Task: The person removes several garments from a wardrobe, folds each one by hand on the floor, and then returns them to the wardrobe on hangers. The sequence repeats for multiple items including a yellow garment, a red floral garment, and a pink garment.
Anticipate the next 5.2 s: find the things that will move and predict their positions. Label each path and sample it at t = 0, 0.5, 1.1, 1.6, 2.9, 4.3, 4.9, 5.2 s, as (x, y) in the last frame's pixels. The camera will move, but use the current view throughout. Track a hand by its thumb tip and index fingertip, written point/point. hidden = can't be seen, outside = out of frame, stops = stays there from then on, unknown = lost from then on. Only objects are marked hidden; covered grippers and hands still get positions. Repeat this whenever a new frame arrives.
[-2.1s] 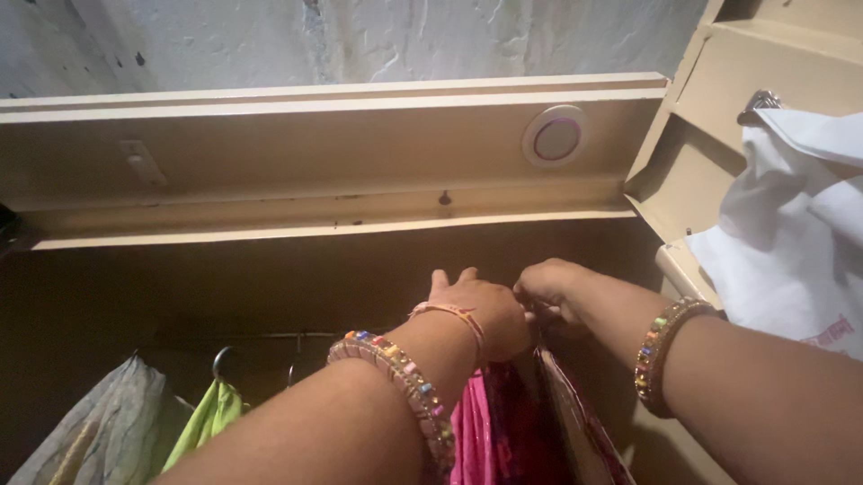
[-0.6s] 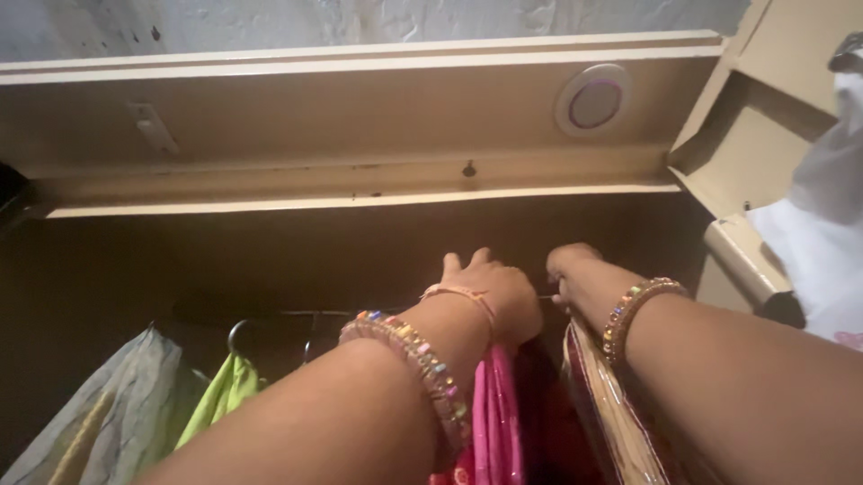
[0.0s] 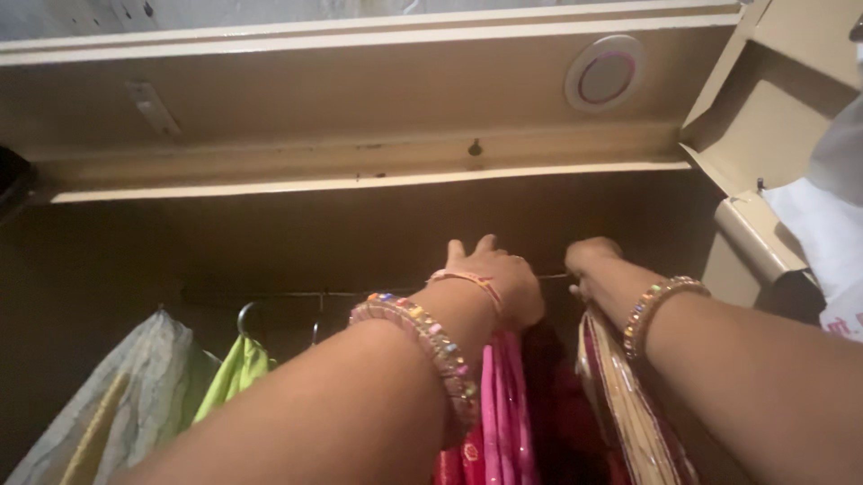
yellow feather-print garment on wire hanger: (626, 407) (641, 446) (639, 483) outside outside outside hidden hidden
left hand: (522, 307)/(518, 300) (523, 333)/(519, 318) (522, 348)/(519, 334) (512, 354)/(507, 351) (410, 280)/(424, 270) (337, 353)/(315, 384) outside unknown
right hand: (575, 260)/(575, 267) (579, 297)/(577, 301) (555, 302)/(557, 307) (543, 301)/(541, 307) (481, 199)/(471, 217) outside outside outside

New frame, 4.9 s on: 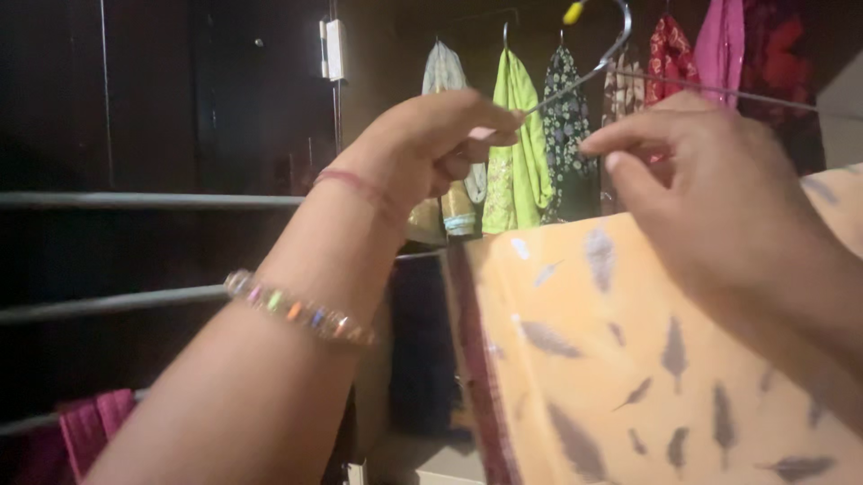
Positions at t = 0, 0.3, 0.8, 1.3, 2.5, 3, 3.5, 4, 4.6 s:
yellow feather-print garment on wire hanger: (661, 357) (599, 378) (483, 405) outside hidden hidden hidden hidden hidden
left hand: (514, 119)/(515, 144) (469, 193)/(459, 203) (352, 239)/(334, 259) (96, 275)/(54, 308) unknown
right hand: (617, 168)/(599, 154) (634, 172)/(649, 121) (506, 227)/(515, 210) (361, 248)/(360, 247) outside unknown

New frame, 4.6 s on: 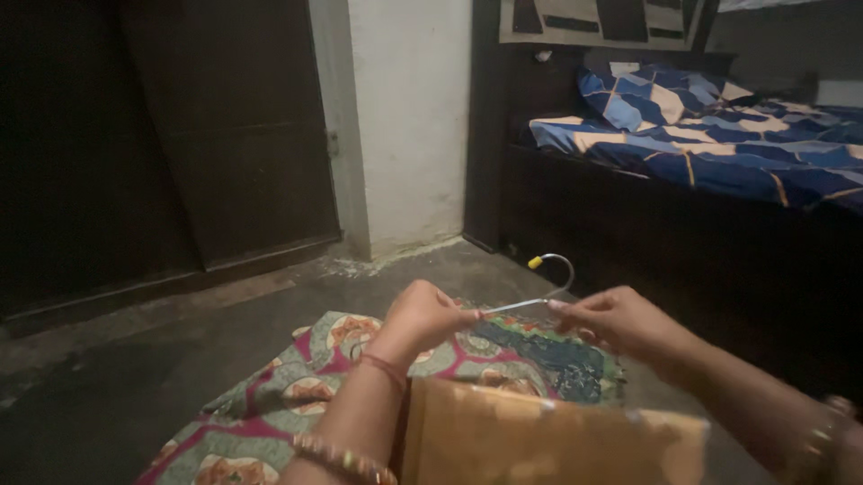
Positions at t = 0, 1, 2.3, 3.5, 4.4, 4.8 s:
yellow feather-print garment on wire hanger: (553, 438) (495, 465) (592, 446) (592, 446) hidden hidden
left hand: (483, 316)/(459, 329) outside (572, 397)/(556, 389) (736, 187)/(696, 132) unknown
right hand: (554, 311)/(560, 340) outside (591, 376)/(584, 372) (735, 75)/(705, 137) unknown

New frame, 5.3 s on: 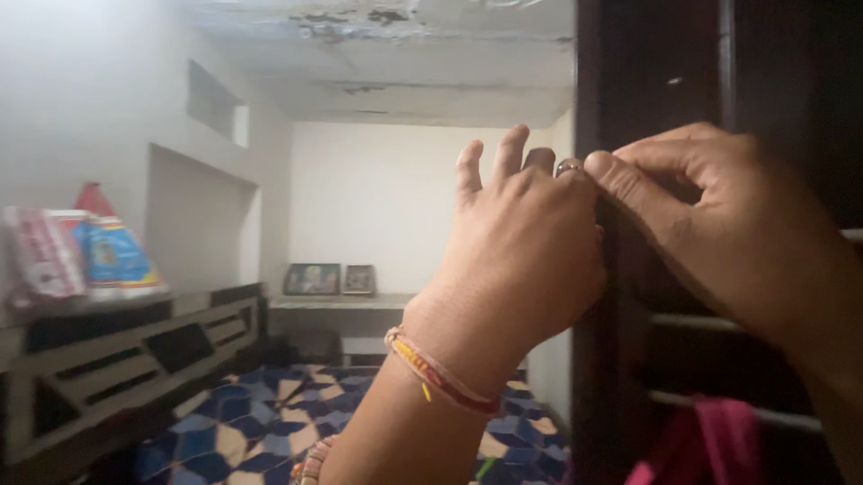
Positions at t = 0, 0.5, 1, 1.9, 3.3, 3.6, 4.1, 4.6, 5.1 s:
left hand: (577, 238)/(570, 183) (728, 165)/(718, 121) outside outside outside unknown
right hand: (599, 172)/(605, 175) (774, 98)/(774, 101) outside outside unknown

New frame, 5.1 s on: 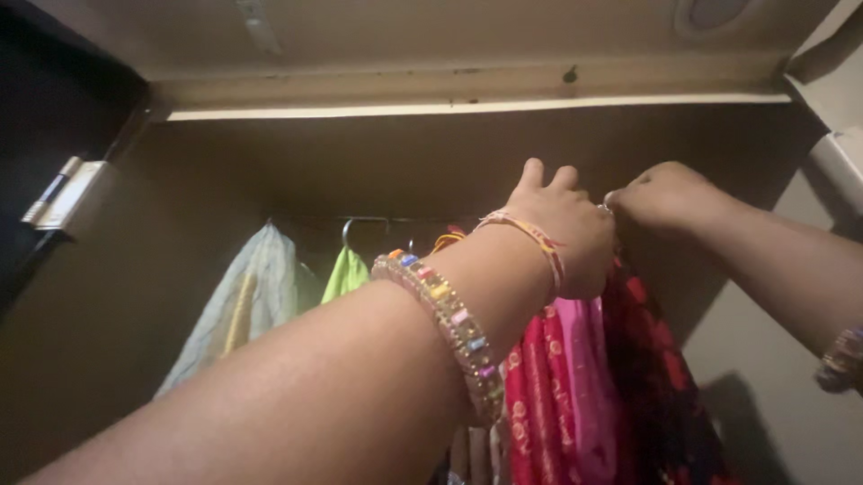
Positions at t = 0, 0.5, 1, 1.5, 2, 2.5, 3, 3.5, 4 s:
red and black floral garment on wire hanger: (658, 377) (670, 333) (681, 325) (699, 315) (718, 336) (702, 361) (657, 435) outside outside
left hand: (588, 268)/(580, 243) (589, 278)/(567, 256) (594, 258)/(578, 231) (580, 262)/(571, 213) (587, 258)/(572, 228) (585, 306)/(568, 275) (591, 316)/(572, 318) (534, 240)/(556, 264) (535, 294)/(527, 307)
right hand: (608, 202)/(625, 214) (601, 230)/(605, 233) (591, 200)/(581, 209) (610, 191)/(602, 194) (621, 207)/(615, 215) (633, 213)/(629, 223) (609, 242)/(581, 241) (520, 270)/(508, 266) (454, 368)/(481, 340)

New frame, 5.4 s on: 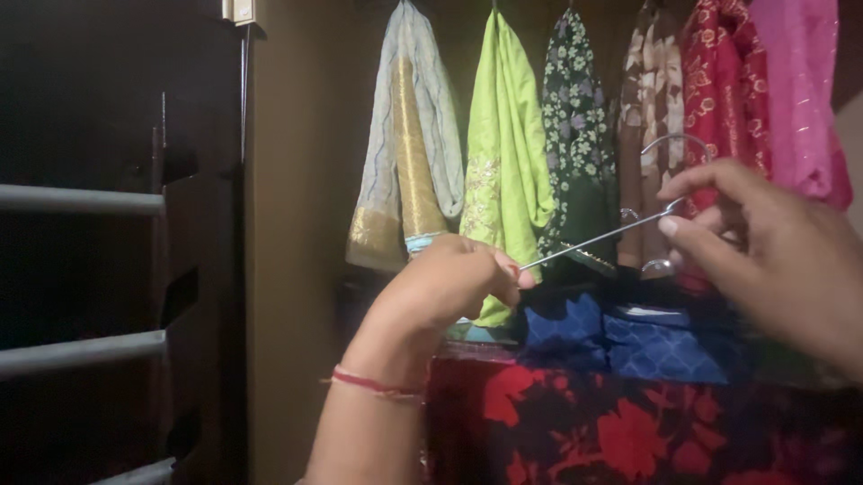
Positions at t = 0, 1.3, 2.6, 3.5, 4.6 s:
red and black floral garment on wire hanger: (641, 428) outside hidden hidden hidden
left hand: (502, 281)/(521, 289) (15, 193)/outside unknown
right hand: (675, 237)/(681, 202) (331, 148)/(398, 102) unknown

